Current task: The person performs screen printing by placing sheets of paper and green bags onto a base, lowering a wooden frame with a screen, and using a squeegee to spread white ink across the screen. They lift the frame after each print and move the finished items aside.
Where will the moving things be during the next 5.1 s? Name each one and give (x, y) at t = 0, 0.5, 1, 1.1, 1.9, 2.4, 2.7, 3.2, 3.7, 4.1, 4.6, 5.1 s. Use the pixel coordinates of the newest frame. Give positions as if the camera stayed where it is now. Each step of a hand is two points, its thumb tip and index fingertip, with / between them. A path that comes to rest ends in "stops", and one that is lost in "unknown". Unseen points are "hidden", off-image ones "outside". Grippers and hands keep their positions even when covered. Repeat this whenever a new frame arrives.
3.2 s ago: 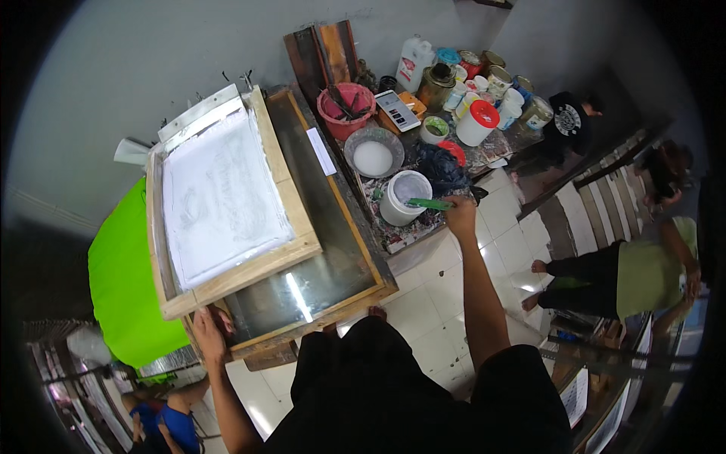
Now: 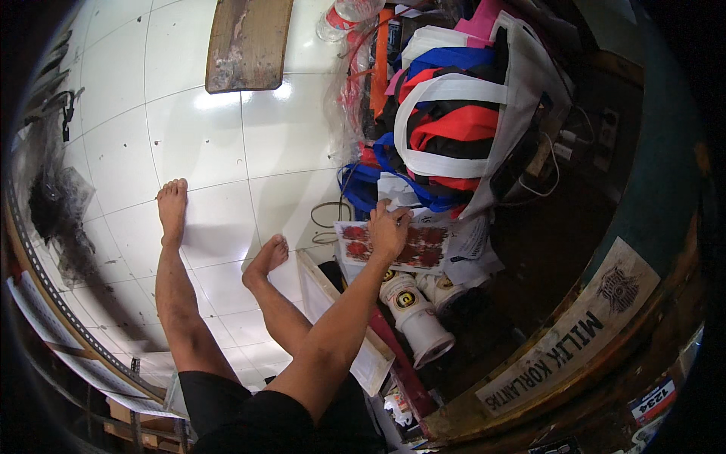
wooden screen printing frame: hidden hidden hidden (637, 377) hidden hidden hidden hidden hidden (618, 352) (613, 348) (621, 362)
metal squeegee: (657, 367) (657, 367) (657, 367) (657, 367) (657, 367) (657, 367) (657, 367) (657, 367) (657, 367) (650, 320) (651, 380) (630, 439)
paper sheet with green lettering: (465, 241) (478, 238) (332, 411) outside (588, 421) (611, 397) (615, 396) (619, 400) hidden hidden hidden hidden
paper sheet with red designs: (397, 245) (340, 224) (340, 224) (340, 224) hidden hidden hidden hidden hidden hidden hidden hidden
left hand: (410, 217)/(409, 211) (488, 271)/(487, 254) (319, 413)/(325, 390) outside (581, 399)/(601, 368) (598, 371)/(612, 345) (601, 369)/(615, 341) (606, 365)/(622, 336) unknown

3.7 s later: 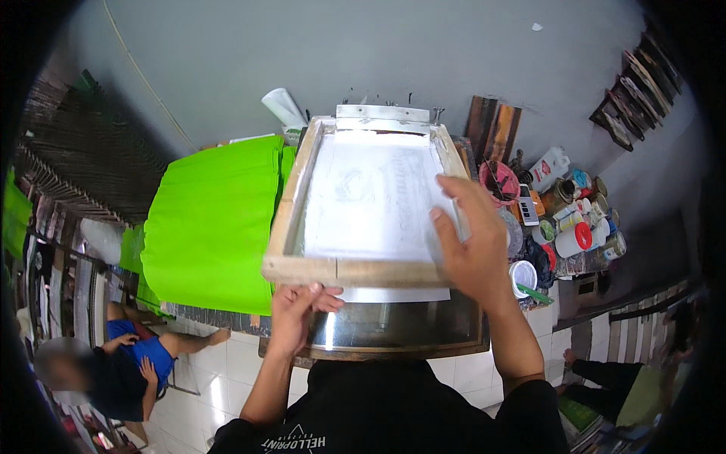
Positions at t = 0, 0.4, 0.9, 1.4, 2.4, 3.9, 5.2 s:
wooden screen printing frame: (372, 199) (376, 212) (376, 216) (377, 213) (374, 217) (376, 220) (364, 190)
metal squeegee: (383, 116) (370, 122) (370, 175) (356, 274) (366, 133) (370, 196) (372, 205)
left hand: (317, 284)/(326, 282) (328, 309)/(334, 313) (328, 312)/(332, 323) (333, 306)/(334, 314) (315, 314)/(333, 316) (344, 198)/(335, 190) (316, 259)/(220, 214)
right hand: (438, 202)/(446, 173) (396, 131)/(404, 107) (403, 187)/(414, 183) (390, 280)/(407, 272) (392, 139)/(396, 132) (385, 206)/(414, 200) (436, 219)/(443, 203)

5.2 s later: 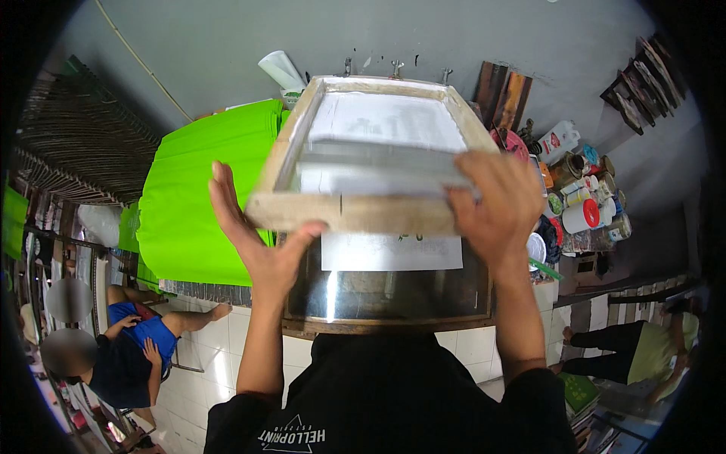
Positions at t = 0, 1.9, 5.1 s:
paper sheet with green lettering: (391, 247) (333, 326) hidden
left hand: (321, 228)/(213, 182) (326, 407)/(317, 398) (403, 196)/(403, 191)

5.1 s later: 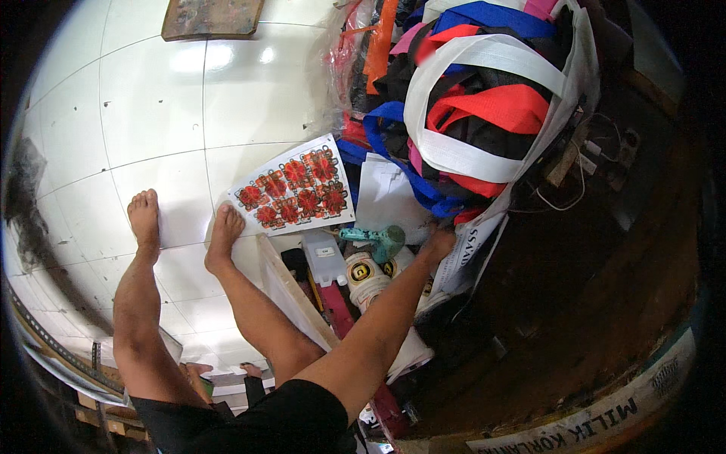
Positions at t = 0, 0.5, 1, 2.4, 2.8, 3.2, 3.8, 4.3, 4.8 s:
wooden screen printing frame: hidden hidden (624, 385) (641, 383) (632, 403) (606, 390) (605, 387) (603, 387) (604, 378)
metal squeegee: hidden hidden hidden hidden hidden outside hidden (626, 388) (634, 341)
paper sheet with black print: (467, 252) (396, 233) hidden (594, 376) hidden hidden hidden hidden hidden
left hand: (456, 237)/(459, 233) (360, 282)/(353, 266) unknown

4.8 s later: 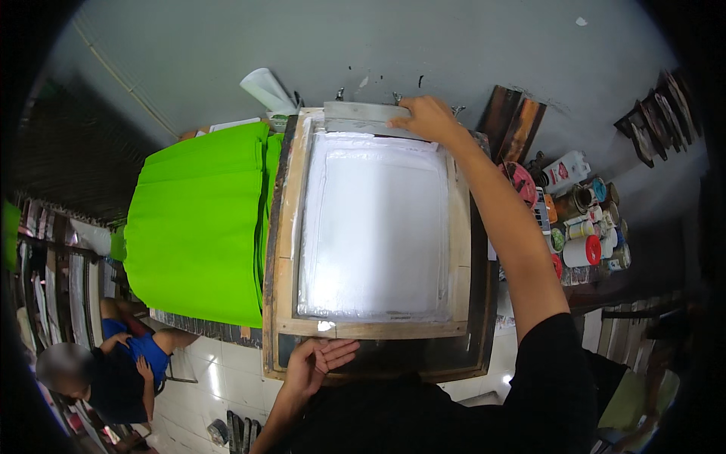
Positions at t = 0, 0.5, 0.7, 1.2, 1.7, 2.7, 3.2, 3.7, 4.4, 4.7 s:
wooden screen printing frame: (377, 221) (379, 225) (384, 226) (391, 231) (381, 229) stops
metal squeegee: (368, 118) (387, 114) stops
white ink jar: (518, 303) (518, 303) (518, 303) (529, 300) (459, 372) (344, 341) (352, 289) (353, 230) (287, 225) (244, 239)
green spatula: (537, 319) (537, 319) (537, 319) (552, 319) (536, 443) outside (404, 333) (430, 275) (405, 197) (324, 199)
left hand: (322, 341)/(342, 341) (326, 344)/(339, 355) (345, 348)/(352, 355) (455, 351)/(451, 335) (445, 397)/(440, 328) (314, 358)/(348, 289) (327, 297)/(339, 247) (348, 260)/(331, 193) (303, 269)/(252, 203) (268, 280)/(210, 224)
right hand: (392, 125)/(404, 110) (556, 189)/(565, 167) (574, 333)/(594, 322) (510, 301)/(543, 290) (493, 421)/(518, 394) (436, 385)/(415, 379) (423, 299)/(413, 288) (472, 275)/(466, 260) (402, 202)/(402, 190) (331, 229)/(320, 213)

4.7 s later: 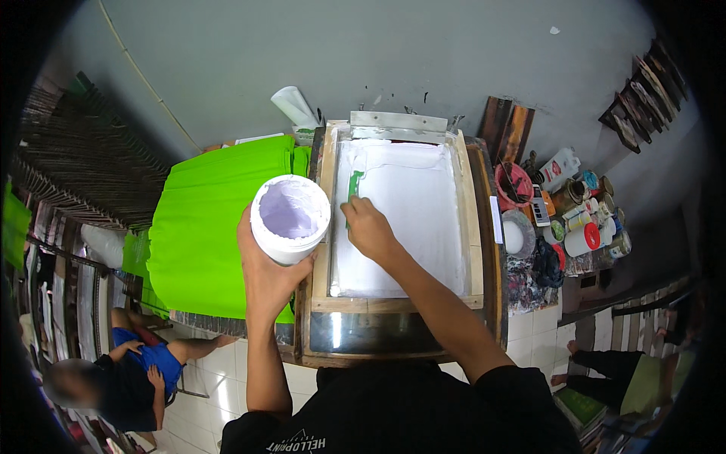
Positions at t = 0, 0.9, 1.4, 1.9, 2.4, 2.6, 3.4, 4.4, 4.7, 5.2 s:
metal squeegee: (398, 125) (398, 125) (398, 125) (398, 125) (398, 125) (398, 125) (392, 126) (387, 148) (389, 181) (394, 254)
white ink jar: (290, 218) (374, 225) (366, 199) (333, 187) (417, 211) (483, 218) (530, 277) (532, 261) stops
green spatula: (354, 191) (437, 240) (434, 218) (407, 186) (507, 209) (539, 212) (555, 280) stops
left hand: (310, 255)/(259, 205) (363, 238)/(352, 198) (359, 221)/(341, 173) (329, 216)/(304, 173) (391, 236)/(391, 182) (468, 255)/(461, 191) (351, 125)/(354, 111) (361, 150)/(355, 145) (360, 180)/(353, 177) (360, 254)/(355, 246)
right hand: (355, 223)/(345, 209) (435, 244)/(427, 237) (471, 236)/(468, 225) (408, 210)/(405, 203) (507, 202)/(501, 195) (512, 230)/(521, 189) (514, 293)/(533, 287) (402, 157)/(425, 155) (404, 185)/(430, 182) (411, 258)/(440, 254)

